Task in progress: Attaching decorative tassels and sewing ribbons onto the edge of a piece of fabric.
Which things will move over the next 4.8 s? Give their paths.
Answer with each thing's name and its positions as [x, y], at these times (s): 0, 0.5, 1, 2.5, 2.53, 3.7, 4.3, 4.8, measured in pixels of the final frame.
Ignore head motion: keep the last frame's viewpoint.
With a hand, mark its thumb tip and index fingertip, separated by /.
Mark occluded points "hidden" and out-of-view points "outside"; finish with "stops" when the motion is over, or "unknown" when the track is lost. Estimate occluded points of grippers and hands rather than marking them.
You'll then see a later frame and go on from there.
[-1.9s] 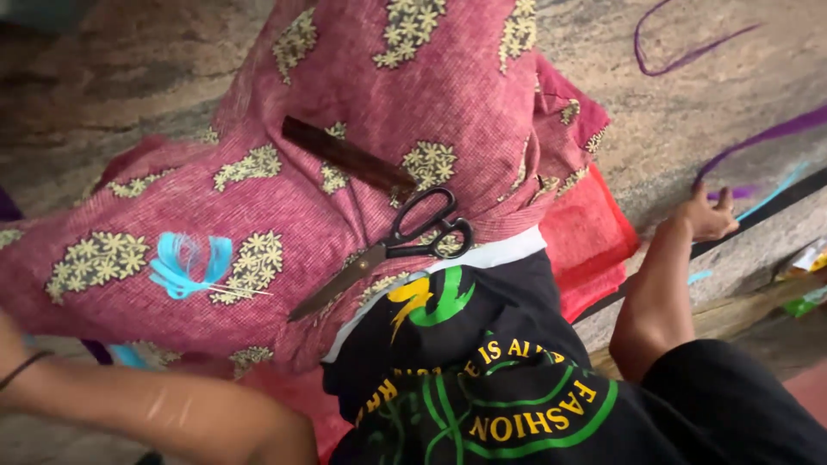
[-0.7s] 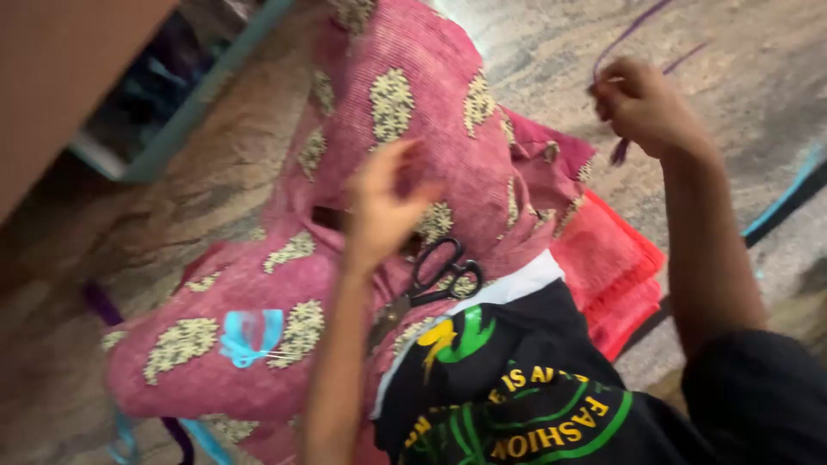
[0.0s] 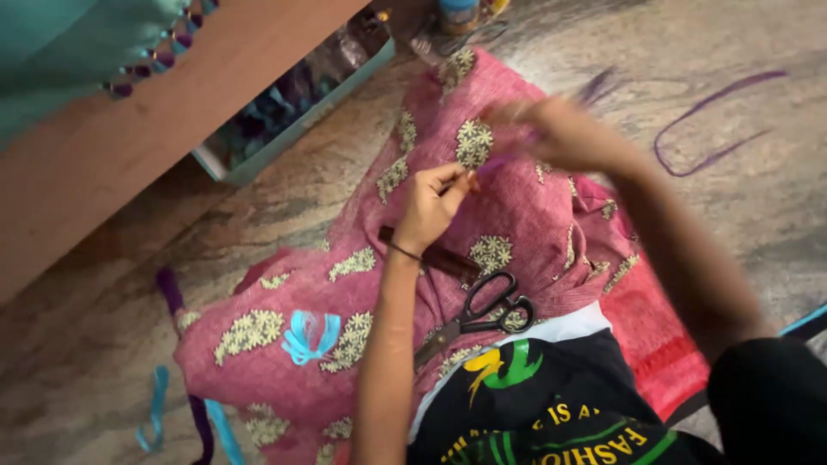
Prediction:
thick purple thread bundle: [530, 137] [390, 181] [444, 166] [338, 152] [338, 152] [331, 157] [301, 146] [304, 195]
left hand: [468, 171]/[473, 182] [297, 209]/[308, 222] [363, 205]/[353, 186] [288, 120]/[341, 79] [287, 119]/[343, 98] [254, 102]/[314, 115] [245, 101]/[296, 102] [187, 108]/[265, 96]
right hand: [517, 133]/[501, 116] [503, 154]/[494, 148] [552, 128]/[548, 122] [346, 152]/[345, 139] [348, 153]/[344, 137] [334, 142]/[323, 124] [333, 133]/[323, 125] [373, 150]/[360, 140]

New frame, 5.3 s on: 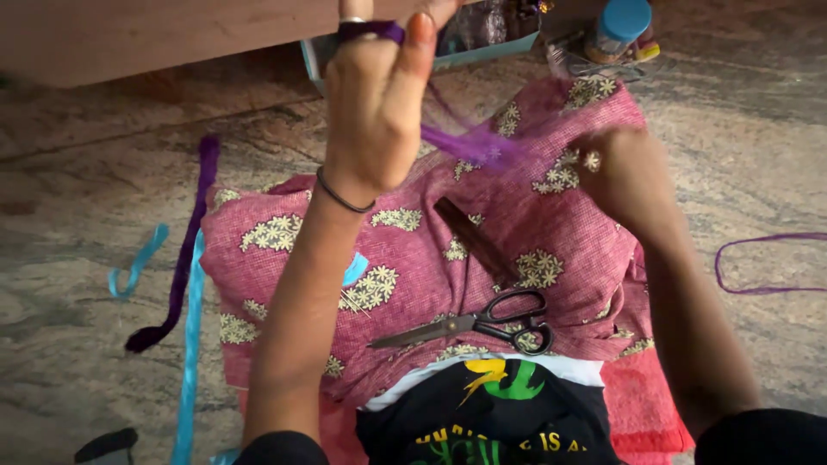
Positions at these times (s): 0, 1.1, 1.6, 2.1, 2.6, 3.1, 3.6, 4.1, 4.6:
thick purple thread bundle: [433, 132] [506, 199] [371, 201] [377, 218] [368, 233] [423, 211] [353, 188] [434, 197] [493, 219]
thin purple thread strand: [459, 114] [575, 210] [644, 255] [703, 294] [756, 328] [665, 316] stops
left hand: [410, 19]/[456, 4] [496, 205]/[532, 237] [320, 125]/[356, 133] [332, 149]/[358, 149] [328, 168]/[350, 168] [389, 134]/[411, 126] [282, 103]/[302, 91] [315, 155]/[325, 143] [413, 179]/[415, 184]
right hand: [565, 163]/[570, 155] [636, 216]/[617, 213] unknown

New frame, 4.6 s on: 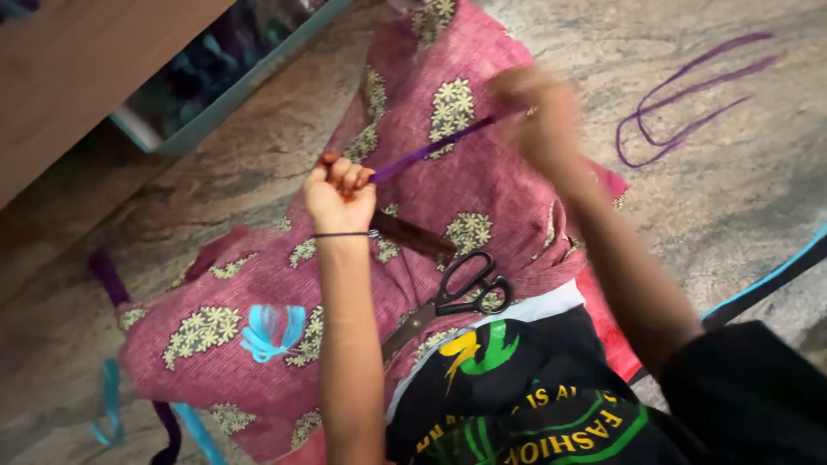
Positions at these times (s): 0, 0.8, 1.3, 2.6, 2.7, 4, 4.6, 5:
thick purple thread bundle: [420, 152] [402, 150] [427, 132] stops
thin purple thread strand: [646, 132] [646, 132] [646, 132] [646, 132] [646, 132] [612, 111] [447, 180] [413, 202]
thin purple thread strand: [623, 152] [623, 152] [652, 140] outside [738, 195] stops
left hand: [324, 156]/[327, 161] [281, 164]/[293, 171] [266, 165]/[257, 165] [288, 154]/[284, 144] [293, 153]/[287, 144] [471, 164]/[483, 164] [426, 143]/[435, 157] [387, 147]/[393, 161]
right hand: [512, 104]/[494, 87] [540, 87]/[534, 77] [649, 145]/[654, 139] outside [809, 224]/outside [587, 146]/[587, 138] [464, 213]/[465, 193] [505, 140]/[496, 135]

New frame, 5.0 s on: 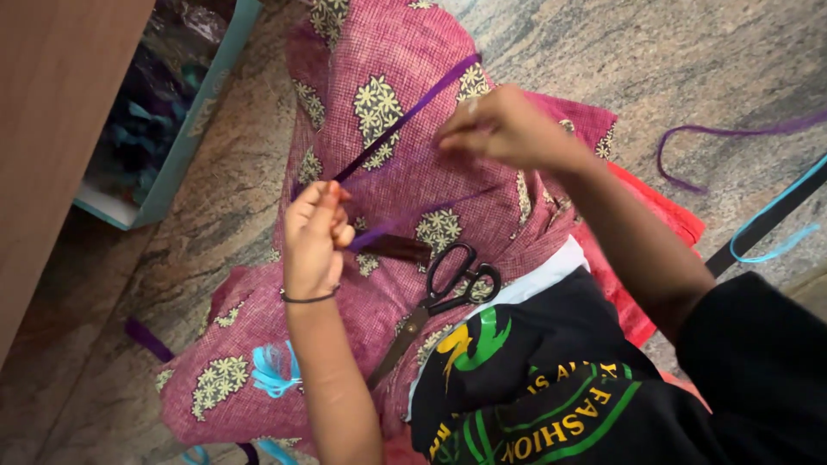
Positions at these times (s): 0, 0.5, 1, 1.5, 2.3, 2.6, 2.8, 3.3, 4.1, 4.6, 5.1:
thick purple thread bundle: [375, 145] [375, 145] [375, 145] [375, 145] [375, 145] [375, 145] [375, 145] [375, 145] [389, 138] [411, 136] [390, 158]
thin purple thread strand: [375, 232] [380, 166] [377, 167] [359, 203] [398, 199] [395, 202] [392, 203] [391, 206] [391, 206] hidden hidden
left hand: [333, 186]/[343, 197] [387, 168]/[357, 140] [360, 164]/[356, 163] [347, 169]/[331, 155] [370, 145]/[370, 117] [360, 152]/[365, 120] [358, 156]/[364, 120] [356, 159]/[359, 125] [347, 154]/[346, 134] [432, 147]/[406, 118] [355, 188]/[367, 196]
right hand: [447, 146]/[436, 142] [503, 71]/[501, 66] [494, 80]/[491, 74] [492, 84]/[491, 76] [586, 2]/[593, 7] [605, 11]/[614, 20] [574, 30]/[578, 24] [448, 122]/[424, 87] [443, 83]/[450, 81] [466, 44]/[464, 48] [374, 191]/[351, 171]

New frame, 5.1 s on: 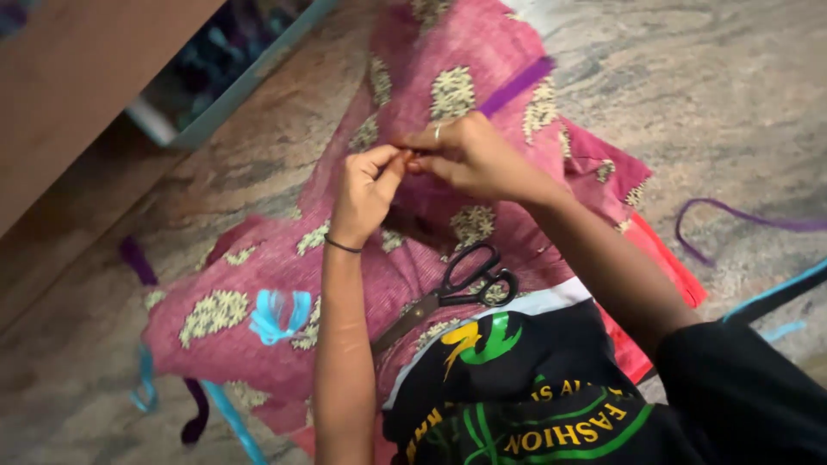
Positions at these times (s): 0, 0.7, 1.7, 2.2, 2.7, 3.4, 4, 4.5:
thick purple thread bundle: [433, 142] [257, 264] [234, 286] [210, 302] [224, 295] [208, 319] [208, 325] [216, 324]
black-handled scissors: [428, 304] [428, 304] [428, 304] [428, 304] [428, 304] [428, 304] [428, 304] [412, 295]
left hand: [403, 154]/[409, 166] [179, 305]/[176, 306] [177, 316]/[161, 323] [120, 341]/[107, 352] [128, 341]/[121, 347] [287, 256]/[264, 252] [266, 239]/[259, 234] [249, 223]/[244, 216]
right hand: [423, 161]/[408, 136] [341, 183]/[338, 186] [226, 298]/[199, 289] [284, 239]/[285, 248] [287, 235]/[289, 240] [303, 237]/[297, 240] [317, 195]/[304, 187] [459, 258]/[435, 254]

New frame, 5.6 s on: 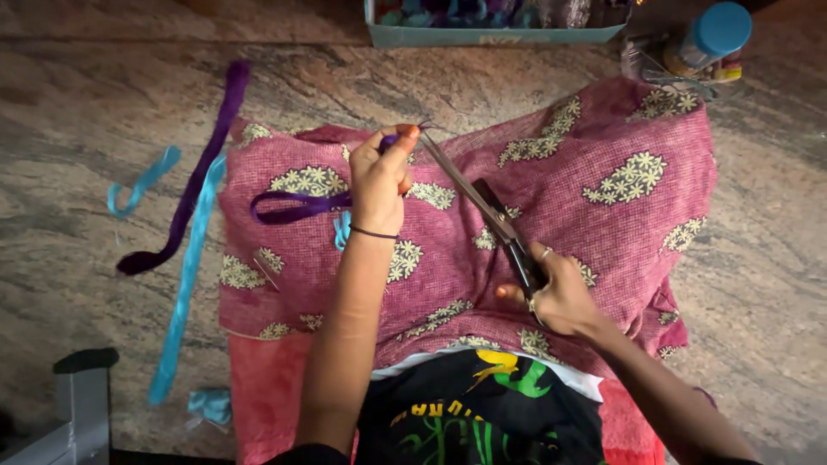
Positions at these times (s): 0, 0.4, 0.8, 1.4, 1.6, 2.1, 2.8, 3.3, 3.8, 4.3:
thick purple thread bundle: [310, 203] [308, 202] [309, 205] [313, 206] [314, 203] [328, 198] [322, 193] [321, 195] [330, 189] [330, 184]
black-handled scissors: [507, 232] [497, 220] [502, 220] [515, 244] [513, 275] [523, 302] [510, 298] stops
sewing needle: hidden hidden hidden hidden hidden hidden hidden hidden [662, 64] [503, 147]
left hand: [410, 132]/[413, 132] [415, 140]/[418, 133] [419, 139]/[420, 136] [418, 142]/[418, 140] [423, 140]/[421, 141] [443, 144]/[439, 145] [441, 142]/[437, 144] [453, 135]/[448, 138] [464, 130]/[462, 132] [472, 143]/[474, 142]
right hand: [499, 292]/[520, 270] [494, 271]/[517, 262] [503, 268]/[519, 262] [522, 284]/[535, 295] [514, 316]/[534, 314] [566, 343]/[558, 319] [671, 43]/[675, 47] [663, 37]/[666, 38] [664, 69]/[662, 59] [502, 148]/[503, 144]

